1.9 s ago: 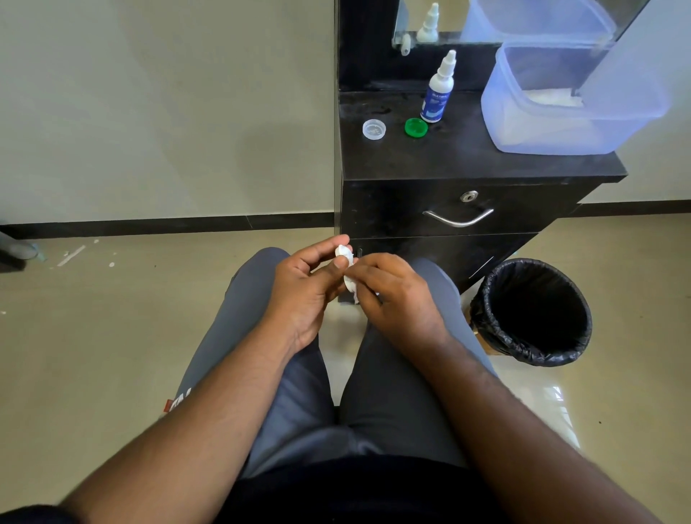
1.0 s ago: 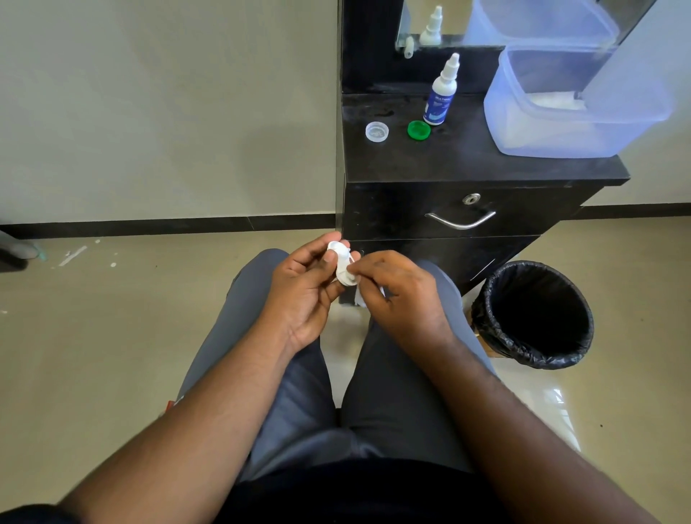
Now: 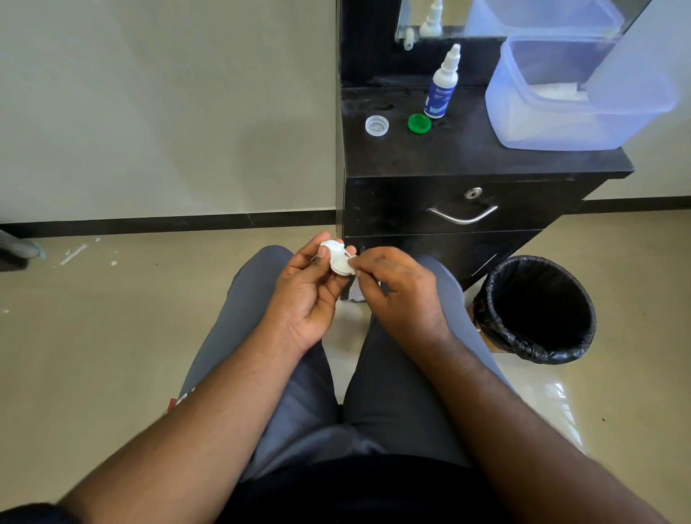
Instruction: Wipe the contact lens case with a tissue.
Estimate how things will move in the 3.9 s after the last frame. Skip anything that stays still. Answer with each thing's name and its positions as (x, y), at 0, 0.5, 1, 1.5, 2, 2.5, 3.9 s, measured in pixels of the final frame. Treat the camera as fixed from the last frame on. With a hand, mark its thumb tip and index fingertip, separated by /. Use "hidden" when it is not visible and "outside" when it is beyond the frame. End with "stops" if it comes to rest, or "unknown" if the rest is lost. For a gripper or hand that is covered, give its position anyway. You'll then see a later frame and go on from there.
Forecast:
white contact lens case: (338, 257) (340, 259) (342, 261) (339, 261) (344, 265) (344, 265) (405, 152)
white tissue: (356, 290) (358, 285) (361, 288) (352, 286) (373, 288) (361, 293) (454, 183)
left hand: (327, 250)/(332, 234) (329, 250)/(335, 235) (332, 249)/(338, 235) (331, 250)/(335, 235) (342, 255)/(341, 241) (339, 254)/(340, 238) (412, 164)/(428, 143)
right hand: (360, 265)/(355, 256) (363, 270)/(357, 259) (363, 270)/(358, 262) (353, 276)/(350, 267) (350, 277)/(346, 269) (363, 275)/(356, 265) (475, 162)/(470, 147)

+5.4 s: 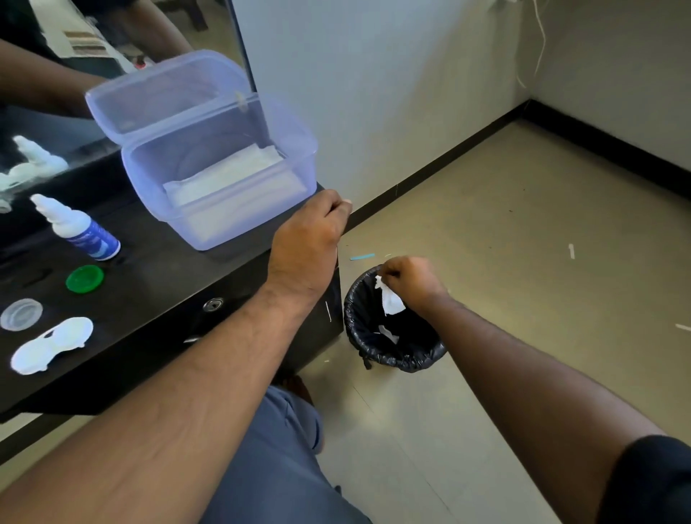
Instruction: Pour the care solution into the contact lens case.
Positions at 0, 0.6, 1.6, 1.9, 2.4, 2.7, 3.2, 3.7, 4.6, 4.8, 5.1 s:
white tissue: (390, 297) (380, 350) hidden hidden hidden hidden hidden hidden hidden hidden hidden
solution bottle with blue label: (86, 234) (86, 234) (84, 232) (80, 232) (81, 239) (76, 235) (76, 234) (71, 235) (69, 225) (68, 234) (49, 258)
small white bottle cap: (48, 206) (48, 206) (48, 206) (43, 208) (32, 212) (33, 211) (23, 209) (24, 210) (28, 266) (29, 273) (29, 273)
left hand: (336, 226)/(343, 206) (307, 246)/(320, 216) outside (46, 216)/(49, 188) (57, 217)/(3, 169) (38, 217)/(8, 177) (44, 203)/(25, 207) (30, 210)/(10, 184) (38, 273)/(11, 236) outside (11, 385)/outside
right hand: (390, 275)/(382, 276) (342, 277)/(335, 274) (59, 235)/(84, 199) (56, 246)/(46, 226) (67, 248)/(53, 230) (48, 248)/(45, 224) (51, 248)/(52, 224) (51, 250)/(41, 231) (36, 240)/(47, 201) (26, 255)/(34, 197) (11, 278)/(25, 264)

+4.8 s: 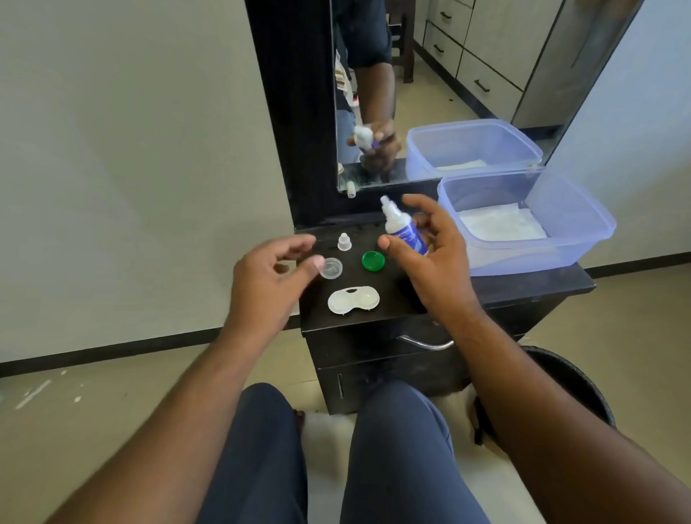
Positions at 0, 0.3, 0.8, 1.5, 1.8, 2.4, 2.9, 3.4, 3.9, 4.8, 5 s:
solution bottle with blue label: (406, 231) (400, 245) (382, 248) (364, 258) stops
left hand: (321, 260)/(316, 233) (346, 319)/(330, 280) (354, 317)/(338, 285) (354, 315)/(331, 277) (352, 312)/(333, 281) stops
right hand: (384, 236)/(407, 201) (383, 250)/(393, 244) (369, 239)/(367, 247) (346, 264)/(349, 263) (348, 263)/(349, 260) (347, 268)/(349, 266) (351, 263)/(350, 259) (346, 274)/(350, 266) stops

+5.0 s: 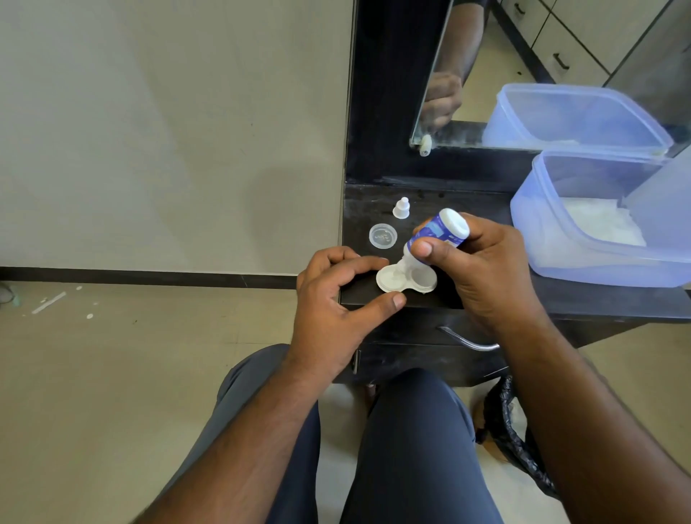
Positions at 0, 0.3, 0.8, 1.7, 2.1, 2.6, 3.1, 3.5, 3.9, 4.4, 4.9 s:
solution bottle with blue label: (437, 236) (451, 229) (446, 232) (478, 210) (482, 214) (458, 225) (457, 226) (458, 226) (496, 211) (472, 220) (465, 222)
right hand: (411, 244)/(415, 237) (431, 237)/(430, 228) (426, 242)/(422, 235) (474, 201)/(449, 216) (469, 192)/(467, 224) (433, 214)/(444, 226) (430, 215)/(443, 226) (430, 219)/(444, 225) (489, 183)/(475, 211) (448, 200)/(457, 217) (447, 204)/(453, 224)

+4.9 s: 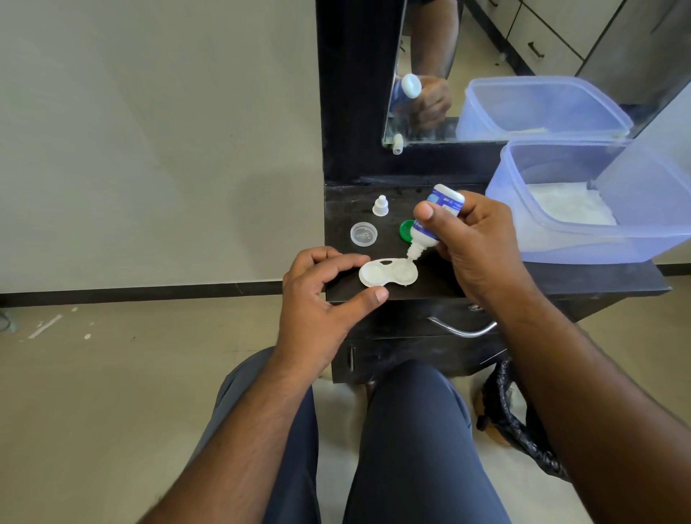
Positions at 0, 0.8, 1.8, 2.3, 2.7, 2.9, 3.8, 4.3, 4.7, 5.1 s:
solution bottle with blue label: (436, 215) (463, 201) (440, 213) (438, 214) (459, 199) (449, 196) (431, 208) (427, 212) (431, 213) (425, 217)
small white bottle cap: (380, 205) (380, 205) (380, 205) (380, 205) (380, 205) (380, 205) (369, 155) (390, 189) (397, 183) (401, 186)
left hand: (387, 290)/(372, 256) (387, 291)/(372, 256) (385, 290)/(370, 255) (386, 291)/(371, 256) (388, 292)/(369, 255) (378, 272)/(360, 245) (375, 155)/(375, 153) (395, 193)/(394, 174) (411, 179)/(402, 161) (398, 171)/(395, 163)
right hand: (417, 198)/(425, 217) (454, 181)/(447, 201) (422, 197)/(425, 214) (416, 200)/(426, 214) (445, 181)/(444, 200) (442, 188)/(449, 188) (412, 224)/(437, 190) (407, 226)/(424, 195) (413, 218)/(430, 197) (415, 216)/(427, 207)

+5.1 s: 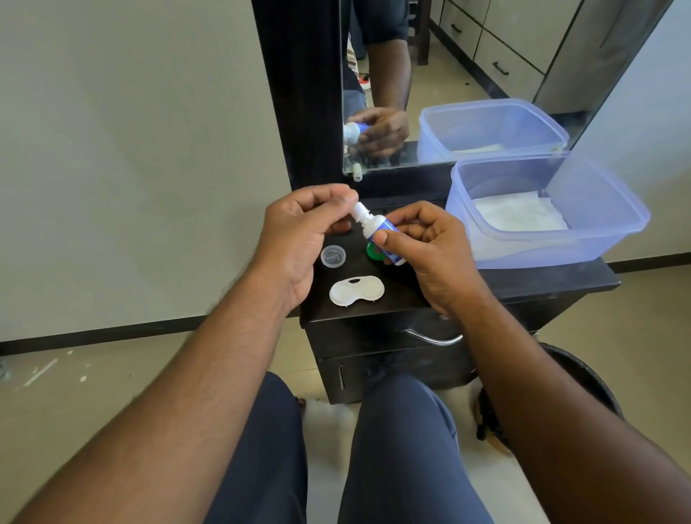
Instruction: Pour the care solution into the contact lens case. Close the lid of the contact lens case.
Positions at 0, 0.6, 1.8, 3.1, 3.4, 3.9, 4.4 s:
solution bottle with blue label: (384, 237) (383, 235) (390, 228) (398, 219) (398, 214) (390, 216) (390, 216)
small white bottle cap: (358, 211) (368, 207) (380, 191) (403, 182) (411, 195) (395, 191) (395, 191)
clear round lens case lid: (333, 256) (333, 256) (333, 256) (333, 256) (333, 254) (333, 249) (315, 263)
left hand: (354, 198)/(351, 191) (370, 187)/(368, 186) (389, 190)/(389, 186) (374, 189)/(386, 167) (355, 253)/(351, 231) (351, 253)/(344, 230) (336, 264)/(324, 257)
right hand: (374, 236)/(385, 227) (376, 235)/(389, 222) (383, 231)/(398, 215) (389, 228)/(392, 202) (387, 225)/(399, 197) (385, 222)/(422, 188) (372, 293)/(370, 257)

